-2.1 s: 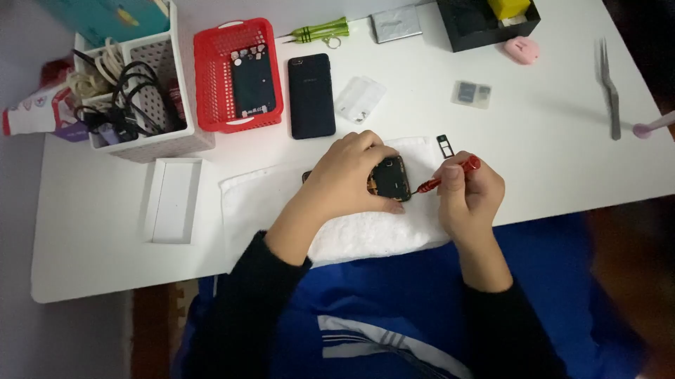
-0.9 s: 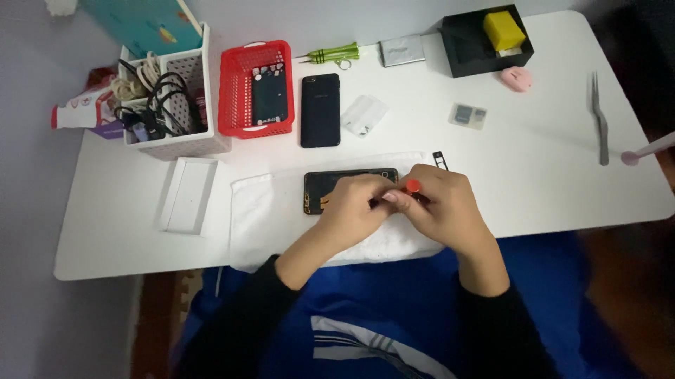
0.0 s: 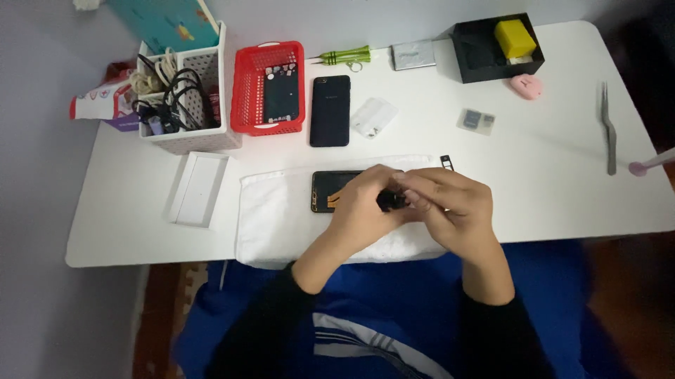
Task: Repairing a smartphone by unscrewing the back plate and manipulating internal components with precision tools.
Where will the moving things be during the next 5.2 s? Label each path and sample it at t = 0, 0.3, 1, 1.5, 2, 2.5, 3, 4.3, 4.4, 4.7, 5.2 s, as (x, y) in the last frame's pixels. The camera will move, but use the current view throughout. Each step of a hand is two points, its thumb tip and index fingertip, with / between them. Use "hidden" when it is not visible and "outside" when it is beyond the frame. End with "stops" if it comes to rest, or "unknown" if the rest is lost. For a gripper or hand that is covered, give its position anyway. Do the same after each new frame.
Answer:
red precision screwdriver: (406, 196) (412, 194) (410, 194) (411, 194) (412, 198) (407, 199) (435, 174) (460, 189) stops
left hand: (423, 202)/(408, 190) (421, 199)/(417, 195) (411, 201)/(417, 195) (411, 201)/(417, 201) (409, 207)/(417, 201) (406, 204)/(415, 188) (345, 224)/(323, 174) (326, 221)/(332, 187) stops
right hand: (405, 187)/(396, 179) (411, 187)/(400, 177) (410, 184)/(400, 173) (412, 184)/(402, 175) (414, 191)/(405, 181) (411, 192)/(400, 184) (430, 167)/(428, 166) (470, 177)/(462, 182) (471, 178)/(464, 181) (464, 178)/(461, 182) (464, 182)/(462, 184)

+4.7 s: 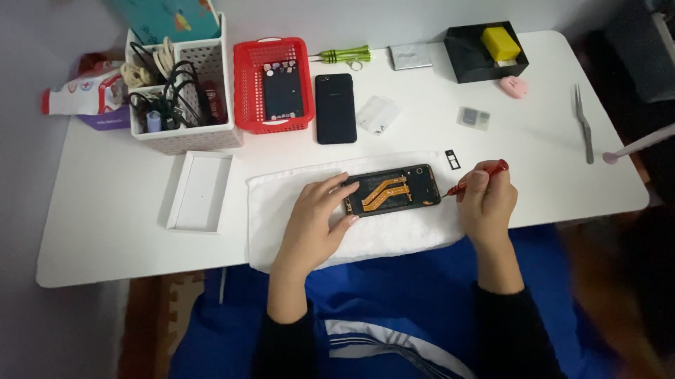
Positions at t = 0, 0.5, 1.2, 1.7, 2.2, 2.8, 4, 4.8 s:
red precision screwdriver: (472, 181) (474, 184) (461, 181) (466, 169) (423, 115) (412, 122) (396, 190) (384, 188)
left hand: (354, 216)/(358, 184) (354, 215)/(358, 184) (354, 215)/(358, 184) (354, 217)/(357, 185) (356, 217)/(357, 184) (356, 218)/(357, 187) (361, 223)/(344, 191) (361, 219)/(354, 203)
right hand: (481, 169)/(472, 174) (482, 172)/(473, 176) (437, 190)/(450, 183) (447, 173)/(463, 182) (407, 113)/(411, 111) (399, 122)/(401, 117) (373, 189)/(377, 178) (364, 186)/(366, 182)

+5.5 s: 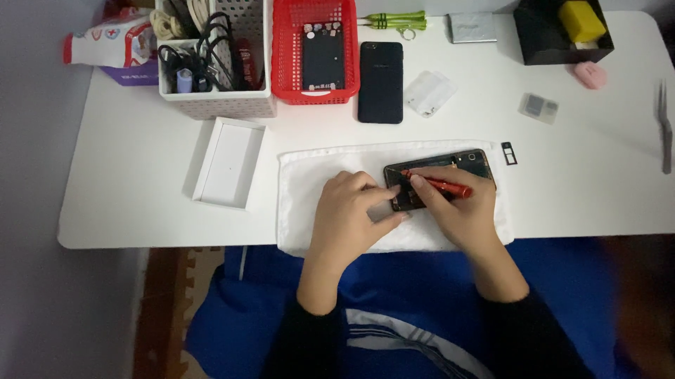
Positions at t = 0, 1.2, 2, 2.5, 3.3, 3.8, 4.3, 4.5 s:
red precision screwdriver: (432, 183) (394, 149) (401, 145) (402, 146) (404, 149) stops
left hand: (404, 216)/(395, 194) (418, 155)/(391, 140) (403, 153)/(409, 148) (409, 163)/(407, 147) (406, 159)/(410, 157) (409, 155)/(415, 157) (407, 156)/(411, 155) (427, 169)/(406, 146)
right hand: (409, 178)/(413, 173) (389, 157)/(399, 156) (401, 137)/(400, 125) (403, 138)/(405, 125) (404, 144)/(405, 130) stops

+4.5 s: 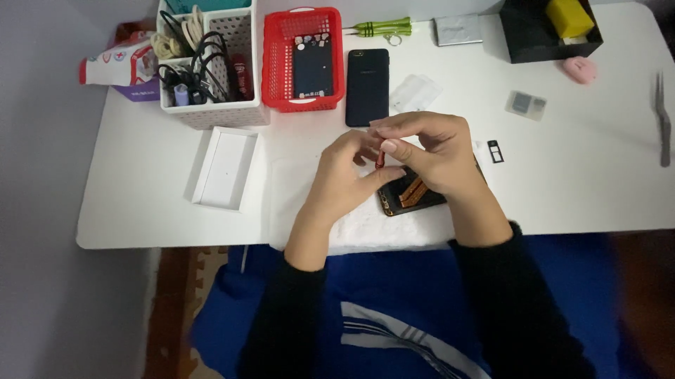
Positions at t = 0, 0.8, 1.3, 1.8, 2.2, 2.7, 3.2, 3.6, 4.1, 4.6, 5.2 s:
left hand: (403, 169)/(383, 147) (385, 163)/(388, 158) (386, 164)/(392, 158) (402, 169)/(382, 161) (399, 174)/(388, 167) (392, 170)/(391, 163) (389, 170)/(390, 162) (391, 166)/(394, 160) (393, 172)/(395, 159) (407, 175)/(389, 143) (391, 173)/(390, 139)

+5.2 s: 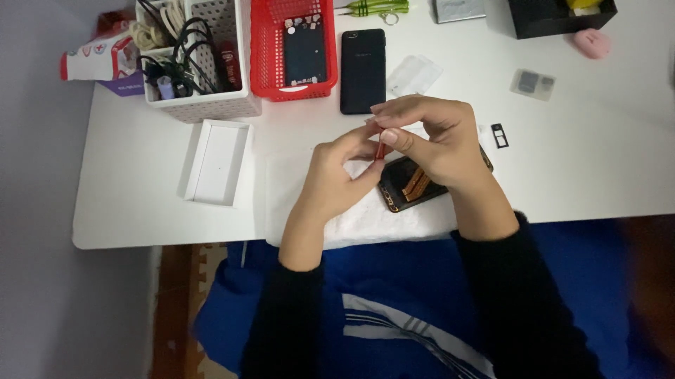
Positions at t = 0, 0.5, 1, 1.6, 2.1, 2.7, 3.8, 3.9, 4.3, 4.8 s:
red precision screwdriver: (381, 147) (380, 148) (380, 148) (380, 147) (382, 147) (381, 149) (381, 150) (381, 151) (380, 146) (476, 65)
left hand: (388, 164)/(386, 127) (385, 164)/(386, 120) (396, 167)/(379, 116) (387, 162)/(378, 121) (389, 163)/(383, 123) (403, 171)/(380, 117) (386, 169)/(384, 132) (395, 174)/(383, 124) (383, 169)/(381, 124) (409, 218)/(380, 163)
right hand: (377, 135)/(379, 125) (376, 134)/(378, 125) (375, 137)/(379, 126) (379, 136)/(381, 126) (379, 136)/(381, 125) (377, 137)/(381, 127) (378, 136)/(380, 128) (378, 137)/(380, 127) (369, 149)/(376, 120) (479, 53)/(478, 58)

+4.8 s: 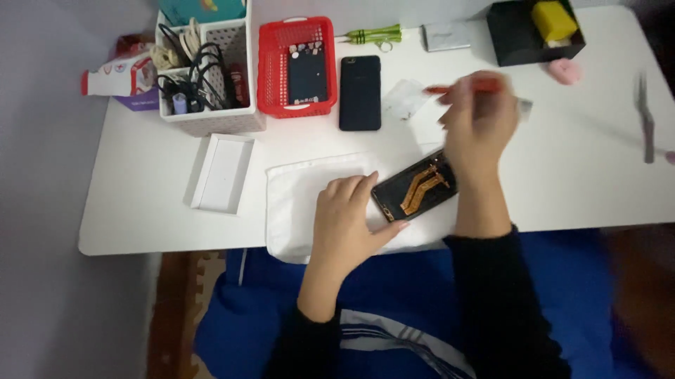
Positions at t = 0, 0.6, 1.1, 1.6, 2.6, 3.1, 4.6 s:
red precision screwdriver: (460, 88) (447, 96) (443, 97) (466, 99) (433, 192) (437, 191) (433, 200)
left hand: (402, 226)/(375, 175) (400, 220)/(378, 179) (398, 221)/(377, 178) (397, 216)/(376, 174) (387, 210)/(390, 193) (389, 212)/(389, 189) (388, 212)/(383, 184)
right hand: (462, 79)/(461, 83) (450, 86)/(452, 89) (444, 87)/(447, 90) (474, 86)/(474, 90) (444, 183)/(435, 184) (450, 181)/(440, 184) (440, 192)/(436, 192)

